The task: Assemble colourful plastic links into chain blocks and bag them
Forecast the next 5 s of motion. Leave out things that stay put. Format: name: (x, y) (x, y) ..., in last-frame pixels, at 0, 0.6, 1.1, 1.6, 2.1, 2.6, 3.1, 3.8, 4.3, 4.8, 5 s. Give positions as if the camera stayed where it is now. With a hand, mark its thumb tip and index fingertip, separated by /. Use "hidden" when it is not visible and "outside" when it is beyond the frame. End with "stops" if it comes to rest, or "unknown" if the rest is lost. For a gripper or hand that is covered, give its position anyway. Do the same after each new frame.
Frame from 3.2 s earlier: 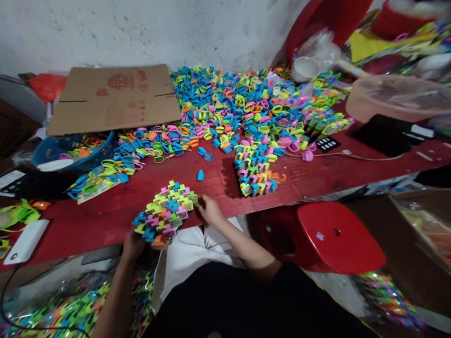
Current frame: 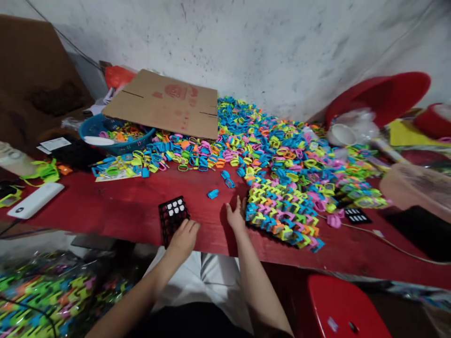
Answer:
black plastic grid tray: (173, 218) (190, 226) (189, 226) (190, 235) (191, 235) (189, 231) (183, 235) (185, 241) (188, 227) (189, 226) (189, 223)
blue plastic link on a stem: hidden hidden (208, 175) (181, 198) (184, 198) (175, 207) (167, 214) (169, 220) stops
blue plastic link on a stem: hidden hidden (189, 175) (189, 175) (189, 175) (189, 175) (178, 189) (167, 209) (181, 208) (175, 205) (173, 204)
left hand: (193, 232)/(202, 230) (184, 232)/(186, 215) (183, 232)/(188, 219) (185, 234)/(189, 222) (186, 235)/(189, 221) (184, 235)/(186, 224) (166, 218)/(161, 218) (163, 225)/(168, 224) (164, 224)/(164, 227) (166, 223)/(165, 225) (168, 223)/(161, 216)
right hand: (228, 201)/(237, 195) (217, 182)/(214, 176) (200, 183)/(202, 183) (166, 202)/(172, 205) (169, 202)/(175, 207) (176, 196)/(174, 194) (180, 191)/(182, 191) (177, 215)/(176, 215) (168, 213)/(171, 211) (167, 215)/(171, 213) (168, 217)/(170, 215)

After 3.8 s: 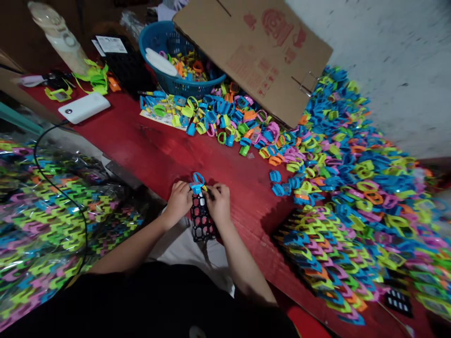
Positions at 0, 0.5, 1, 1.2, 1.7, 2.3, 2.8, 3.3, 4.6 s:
black plastic grid tray: (203, 217) (213, 207) (214, 206) (214, 203) (217, 202) (203, 218) (207, 220) (206, 218) (191, 223)
blue plastic link on a stem: (196, 189) (196, 188) (197, 188) (197, 188) (194, 190) (192, 191) (191, 193) (191, 193) (177, 194)
blue plastic link on a stem: (199, 178) (217, 189) (211, 180) (208, 178) (202, 183) (201, 189) (199, 193) (199, 193) (186, 194)
blue plastic link on a stem: hidden hidden hidden hidden hidden hidden hidden (227, 178) (196, 194)
left hand: (188, 191)/(193, 193) (189, 190)/(188, 193) (191, 190)/(190, 192) (193, 191)/(190, 181) (193, 192)/(195, 183) (195, 190)/(193, 194) (193, 192)/(191, 196) stops
right hand: (206, 190)/(204, 187) (201, 186)/(204, 183) (198, 186)/(201, 184) (197, 187)/(199, 185) (199, 192)/(197, 191) (214, 144)/(215, 138) (210, 134)/(212, 133) (206, 183)/(210, 181) (197, 147)/(195, 134)

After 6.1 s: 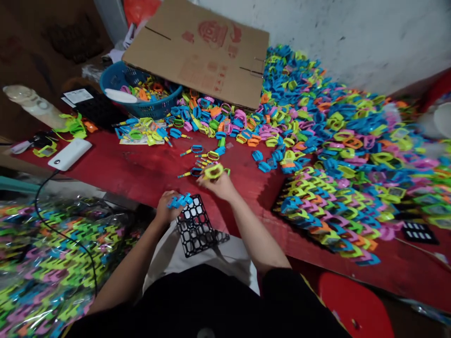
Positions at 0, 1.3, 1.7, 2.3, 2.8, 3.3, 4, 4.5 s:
black plastic grid tray: (195, 226) (194, 228) (194, 227) (193, 230) (194, 208) (215, 201) (213, 195) (211, 201)
blue plastic link on a stem: (173, 203) (170, 203) (171, 202) (172, 204) (167, 204) (201, 223) (212, 225) (209, 227)
blue plastic link on a stem: (180, 201) (177, 200) (178, 200) (179, 201) (170, 197) (197, 214) (205, 218) (202, 220)
blue plastic link on a stem: (187, 199) (183, 198) (184, 197) (186, 198) (173, 190) (194, 207) (199, 213) (197, 214)
yellow plastic link on a stem: (214, 172) (190, 196) (190, 195) (193, 197) (177, 184) (191, 200) (194, 208) (191, 209)
blue plastic link on a stem: hidden (194, 166) (216, 189) (200, 195) (181, 179) (187, 194) (189, 203) (186, 204)
blue plastic link on a stem: hidden (227, 183) (227, 183) (227, 183) (227, 183) (212, 192) (203, 193) (192, 197)
yellow plastic link on a stem: hidden hidden (212, 171) (212, 171) (212, 171) (212, 171) (212, 171) (201, 170)
left hand: (186, 202)/(181, 204) (184, 201)/(177, 204) (185, 200)/(179, 204) (186, 202)/(180, 204) (177, 198)/(176, 199) (185, 221)/(188, 212) (183, 205)/(187, 207) (182, 207)/(187, 208)
right hand: (196, 178)/(198, 174) (193, 179)/(191, 177) (197, 193)/(200, 190) (194, 198)/(192, 198) (208, 186)/(208, 185) (197, 192)/(199, 193) (199, 203)/(200, 201) (204, 180)/(194, 180)

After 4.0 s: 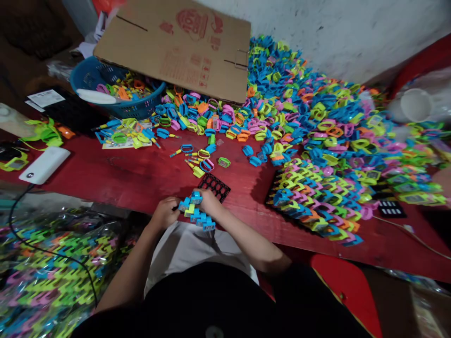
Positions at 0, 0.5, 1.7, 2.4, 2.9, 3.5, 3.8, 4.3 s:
black plastic grid tray: (207, 195) (206, 201) (198, 195) (193, 202) (199, 197) (198, 198) (197, 198) (187, 196)
blue plastic link on a stem: (209, 225) (205, 228) (190, 224) (183, 221) (184, 224) (185, 225) (183, 222) (171, 216)
blue plastic link on a stem: (202, 220) (199, 222) (183, 220) hidden hidden hidden hidden hidden
blue plastic link on a stem: (195, 215) (193, 217) (178, 215) hidden hidden hidden hidden hidden
yellow plastic link on a stem: (190, 210) (187, 212) (173, 208) (167, 204) (169, 205) hidden hidden hidden
blue plastic link on a stem: (184, 206) (180, 207) (168, 202) hidden hidden hidden hidden hidden
blue plastic link on a stem: (197, 196) (186, 201) (174, 194) (175, 193) (175, 193) (173, 193) (173, 193) hidden
yellow plastic link on a stem: (199, 172) (193, 173) (184, 202) (182, 200) (182, 201) (180, 200) (179, 200) hidden
blue plastic link on a stem: (207, 165) (207, 165) (207, 165) (206, 154) (194, 204) (187, 209) (186, 206) (173, 202)
left hand: (178, 208)/(182, 210) (177, 211)/(181, 211) (170, 208)/(172, 209) (173, 206)/(172, 202) (174, 206)/(173, 203) (173, 208)/(173, 205) (170, 207)/(171, 205) (165, 203)/(164, 198)
right hand: (194, 205)/(195, 203) (197, 181)/(187, 182) (184, 208)/(182, 205) (196, 171)/(198, 168) (186, 210)/(187, 211) (186, 215)/(186, 211) (185, 213)/(182, 209) (191, 165)/(190, 167)

